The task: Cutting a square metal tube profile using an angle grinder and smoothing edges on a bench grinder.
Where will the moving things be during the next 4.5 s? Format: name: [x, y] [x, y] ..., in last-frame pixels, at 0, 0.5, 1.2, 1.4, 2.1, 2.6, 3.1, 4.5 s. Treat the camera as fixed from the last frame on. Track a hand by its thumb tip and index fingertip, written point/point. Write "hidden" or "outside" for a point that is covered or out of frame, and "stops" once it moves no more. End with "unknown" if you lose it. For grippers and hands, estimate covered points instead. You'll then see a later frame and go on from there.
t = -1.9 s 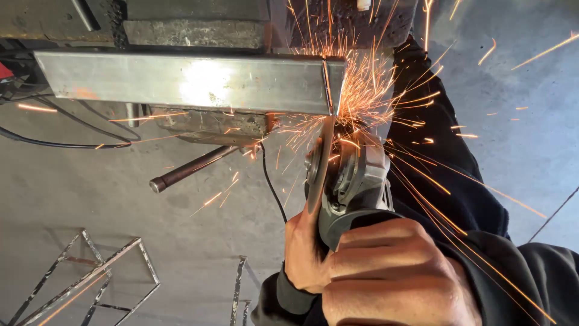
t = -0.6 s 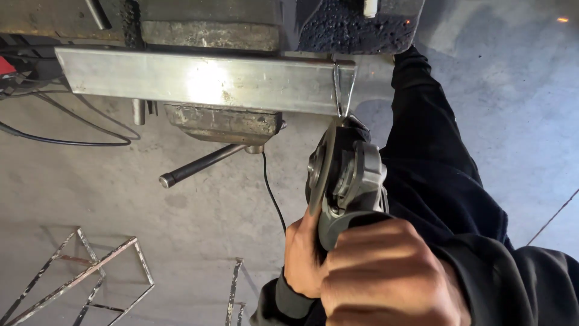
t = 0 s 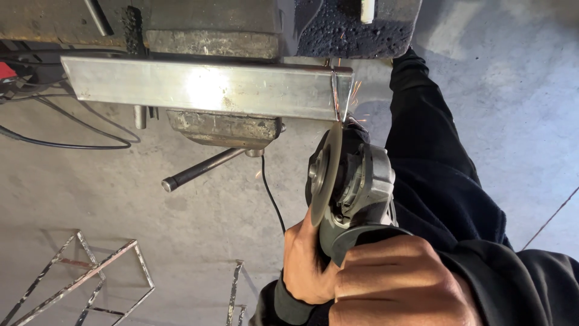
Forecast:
angle grinder: [351, 204] [353, 200] [353, 205] [354, 208] [354, 206] [352, 202] [354, 199] [354, 228]
left hand: [353, 246]/[334, 192] [350, 245]/[331, 191] [354, 248]/[335, 191] [357, 255]/[335, 191] [356, 244]/[342, 191] [349, 244]/[329, 198] [365, 257]/[333, 195] [354, 265]/[347, 230]
right hand: [304, 231]/[350, 245] outside [322, 313]/outside [326, 321]/outside [326, 316]/outside [326, 319]/outside [316, 314]/[370, 325] outside

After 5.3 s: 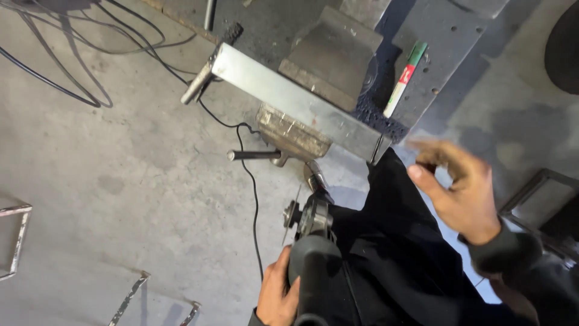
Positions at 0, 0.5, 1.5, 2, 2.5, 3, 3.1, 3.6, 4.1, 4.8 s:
angle grinder: [312, 245] [396, 262] [453, 242] [455, 245] [445, 237] [432, 236] [427, 233] [411, 226] [409, 225] [409, 221]
small metal tube offcut: [383, 149] [383, 149] [383, 149] [391, 150] [392, 147] [392, 147] [392, 147] [409, 144] [400, 145] [400, 146]
left hand: [309, 276]/[303, 252] [405, 292]/[375, 269] [476, 251]/[449, 257] [467, 245]/[446, 255] [452, 240]/[447, 257] [441, 251]/[424, 248] [433, 250]/[420, 246] [422, 246]/[401, 237] [418, 244]/[399, 236] [417, 241]/[405, 237]
right hand: [412, 173]/[411, 147] [489, 164]/[486, 153] [455, 177]/[395, 146] [412, 165]/[401, 146] [428, 162]/[407, 138] [445, 153]/[425, 136] [441, 123]/[446, 136] [421, 131]/[407, 125] [421, 135]/[406, 133] [412, 143]/[395, 134]

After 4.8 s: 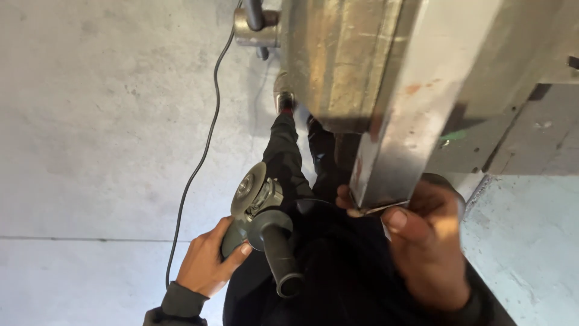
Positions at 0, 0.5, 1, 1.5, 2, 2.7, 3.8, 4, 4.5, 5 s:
angle grinder: [259, 219] [253, 217] [240, 219] [239, 232] [266, 295] [265, 272] [253, 260] [251, 258] [249, 257] [251, 250]
small metal tube offcut: [378, 210] [380, 209] [378, 196] [373, 179] [372, 186] [375, 203] [419, 312] stops
left hand: [248, 243]/[239, 224] [242, 245]/[236, 223] [223, 254]/[219, 228] [221, 266]/[218, 238] outside/[234, 283] [242, 318]/[237, 267] [223, 298]/[217, 258] [223, 297]/[219, 261] [221, 298]/[216, 261] [223, 290]/[219, 255]
right hand: [389, 221]/[369, 178] [391, 218]/[368, 180] [400, 207]/[390, 186] [445, 217]/[415, 185] [368, 206]/[340, 181] [370, 199]/[351, 186] [479, 242]/[494, 212] [393, 197]/[417, 134] [384, 271]/[370, 238] [495, 220]/outside

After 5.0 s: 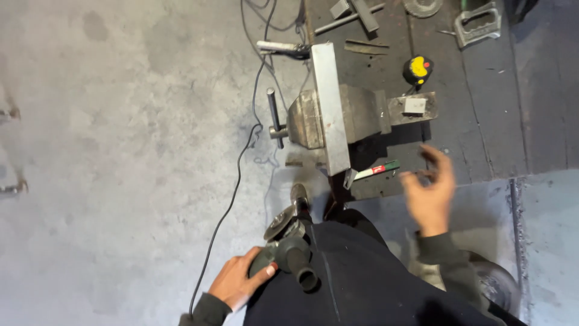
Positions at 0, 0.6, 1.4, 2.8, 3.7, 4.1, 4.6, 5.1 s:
angle grinder: [287, 245] [286, 246] [286, 248] [193, 229] outside outside stops
small metal tube offcut: [349, 178] [351, 171] [366, 193] hidden hidden hidden hidden hidden
left hand: [273, 267]/[266, 259] [273, 266]/[266, 262] [272, 269]/[267, 265] [195, 195]/[203, 202] outside outside [276, 98]/[276, 107] [270, 89]/[274, 96]
right hand: [406, 179]/[422, 147] [349, 185]/[372, 145] [373, 187]/[364, 190] [496, 165]/[496, 163] [377, 279]/[382, 279] [339, 95]/[358, 76] [302, 74]/[328, 70] [308, 73]/[327, 71]

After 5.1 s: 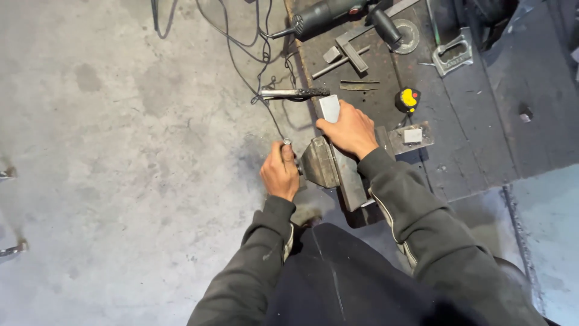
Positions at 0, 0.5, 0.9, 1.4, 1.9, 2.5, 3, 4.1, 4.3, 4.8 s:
square metal tube: [343, 154] [341, 157] [440, 111] [424, 154] [415, 231] [410, 230] [426, 294] outside outside outside
vise handle bar: [292, 158] [289, 173] [292, 173] [290, 160] [290, 160] [290, 160] [290, 160] hidden hidden hidden
left hand: [288, 144]/[289, 146] [273, 125]/[268, 128] [286, 139]/[280, 124] [426, 195]/[413, 163] [402, 268]/[403, 255] [405, 272]/[411, 253] [398, 308]/[455, 291] outside outside outside
right hand: [317, 124]/[332, 117] [317, 126]/[331, 117] [519, 37]/[483, 61] [418, 233]/[403, 231] [455, 267]/[421, 196] [439, 264]/[419, 205] outside/[473, 279] outside outside outside

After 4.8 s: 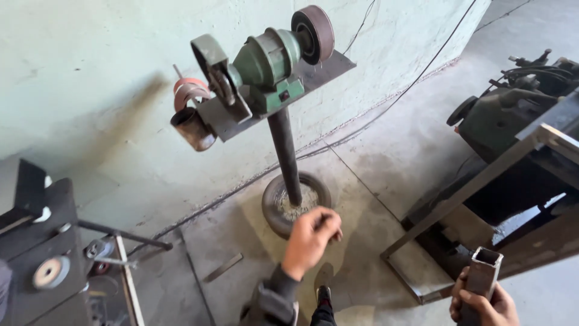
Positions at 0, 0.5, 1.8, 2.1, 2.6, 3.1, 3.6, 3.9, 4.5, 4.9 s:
square metal tube: [479, 285] [434, 135] [329, 68] [326, 63] [366, 61] [373, 67] [383, 76] [369, 57] [352, 94] [351, 89]
reddish sanding wheel: [313, 35] [313, 35] [311, 21] [312, 17] stops
left hand: [337, 221]/[342, 224] [320, 33]/[310, 29] [324, 9]/outside outside [307, 35]/[301, 27] [285, 105]/[283, 113] [286, 99]/[291, 106] [351, 95]/[342, 88] [356, 105]/[361, 111] [353, 88]/[358, 98]
right hand: [465, 296]/[463, 273] [430, 133]/[432, 124] [322, 62]/[306, 61] [322, 58]/[308, 56] [361, 47]/[351, 48] [404, 48]/[387, 44] [381, 90]/[365, 84] [361, 61]/[360, 69] [345, 70]/[336, 84] [341, 73]/[334, 86]

